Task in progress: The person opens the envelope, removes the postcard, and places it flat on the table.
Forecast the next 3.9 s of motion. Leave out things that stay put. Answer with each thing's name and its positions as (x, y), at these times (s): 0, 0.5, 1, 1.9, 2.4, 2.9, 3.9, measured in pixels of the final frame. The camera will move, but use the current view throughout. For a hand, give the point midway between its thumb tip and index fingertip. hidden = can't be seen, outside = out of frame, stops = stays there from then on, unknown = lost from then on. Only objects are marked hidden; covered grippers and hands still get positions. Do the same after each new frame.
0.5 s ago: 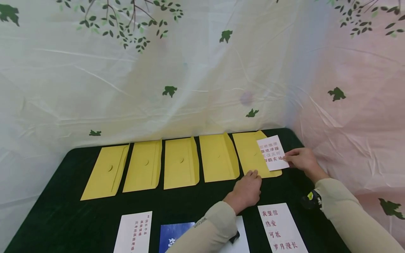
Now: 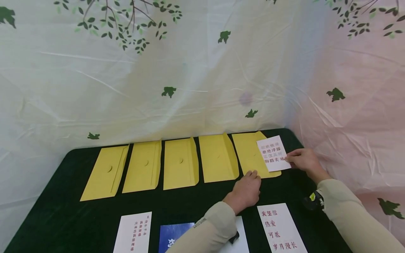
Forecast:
white postcard with red and gray Chinese text: (273, 153) (275, 154) (277, 154) (279, 154) (282, 156) (281, 150) hidden
right hand: (287, 158) (289, 158) (290, 158) (293, 158) (295, 159) (295, 154) unknown

